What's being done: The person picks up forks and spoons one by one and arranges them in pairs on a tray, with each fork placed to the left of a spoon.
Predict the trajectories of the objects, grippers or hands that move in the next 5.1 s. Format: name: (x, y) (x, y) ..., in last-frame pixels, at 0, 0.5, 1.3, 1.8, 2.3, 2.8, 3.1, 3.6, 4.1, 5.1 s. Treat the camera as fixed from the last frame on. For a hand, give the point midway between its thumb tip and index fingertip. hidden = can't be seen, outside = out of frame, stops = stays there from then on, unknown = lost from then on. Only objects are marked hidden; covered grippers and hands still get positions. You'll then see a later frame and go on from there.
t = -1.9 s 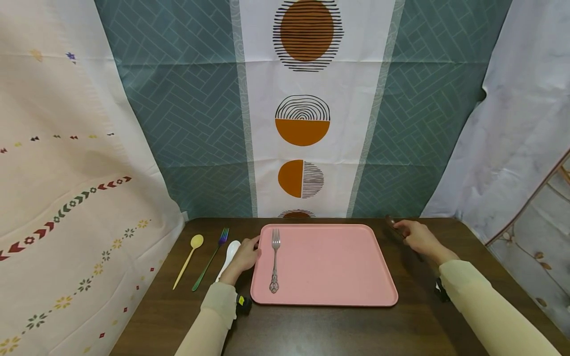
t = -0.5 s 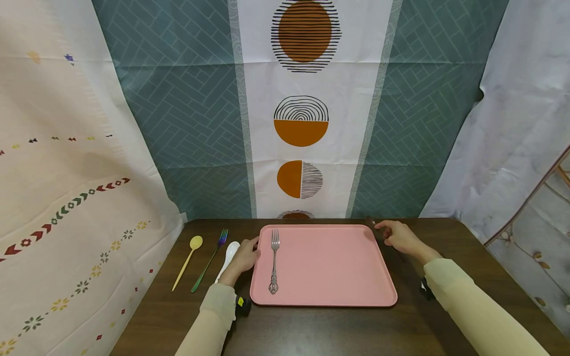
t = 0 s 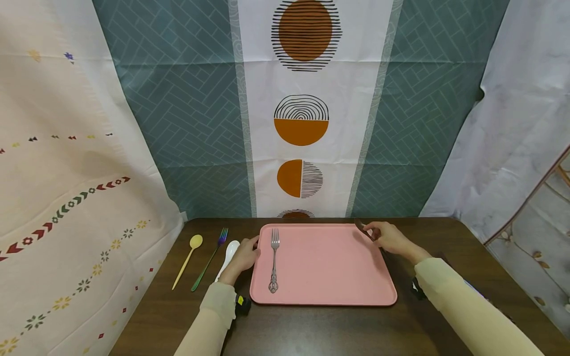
dark brown wooden spoon: (374, 240) (364, 244) (350, 245) (342, 248) (335, 247) (328, 248) (323, 250) (311, 255) (304, 259) (293, 263)
right hand: (367, 238) (356, 240) (343, 243) (336, 247) (328, 246) (321, 247) (316, 248) (304, 254) (298, 258) (287, 260)

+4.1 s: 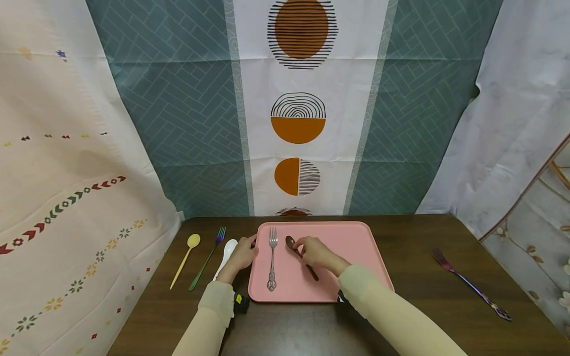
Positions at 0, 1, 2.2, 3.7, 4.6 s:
dark brown wooden spoon: (302, 257) (291, 262) (286, 263) stops
right hand: (296, 256) (285, 259) (280, 264) (283, 253) (303, 249)

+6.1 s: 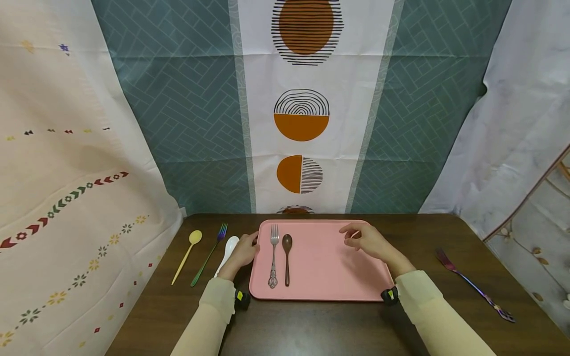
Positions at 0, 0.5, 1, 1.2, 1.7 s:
right hand: (340, 237) (357, 233) (376, 231) (384, 229) (406, 229)

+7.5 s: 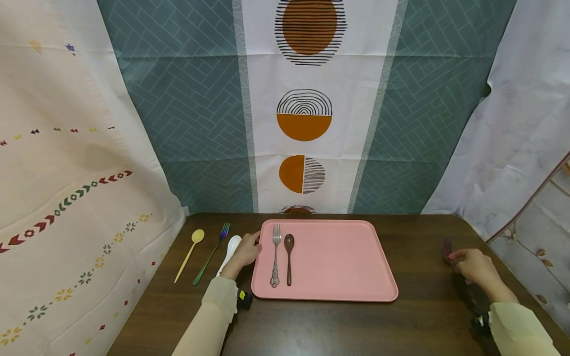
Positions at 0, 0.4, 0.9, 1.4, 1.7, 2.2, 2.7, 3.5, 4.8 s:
ornate iridescent purple fork: (466, 282) (455, 276) (439, 269) (433, 267) (427, 265) (419, 261) (411, 258) (398, 253) (372, 249)
right hand: (454, 264) (446, 258) (427, 251) (422, 250) (417, 249) (408, 245) (399, 243) (386, 240) (360, 236)

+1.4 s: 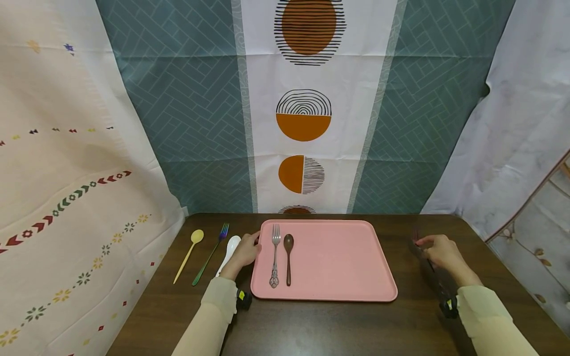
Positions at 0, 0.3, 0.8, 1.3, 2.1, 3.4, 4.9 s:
ornate iridescent purple fork: (432, 267) (427, 265) (419, 261) (411, 257) (397, 253) (371, 249) (349, 251)
right hand: (421, 250) (416, 249) (407, 245) (398, 242) (385, 240) (359, 236) (338, 239)

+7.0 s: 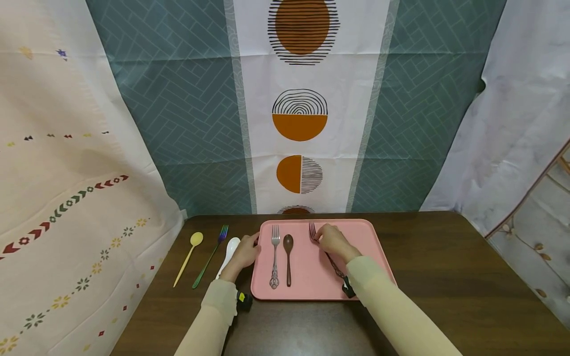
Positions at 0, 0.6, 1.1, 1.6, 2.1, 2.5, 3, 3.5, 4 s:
ornate iridescent purple fork: (327, 254) (320, 256) (314, 256) stops
right hand: (317, 242) (312, 246) (311, 246) (310, 246) (307, 247) (307, 246) (307, 246) (307, 246) (313, 241)

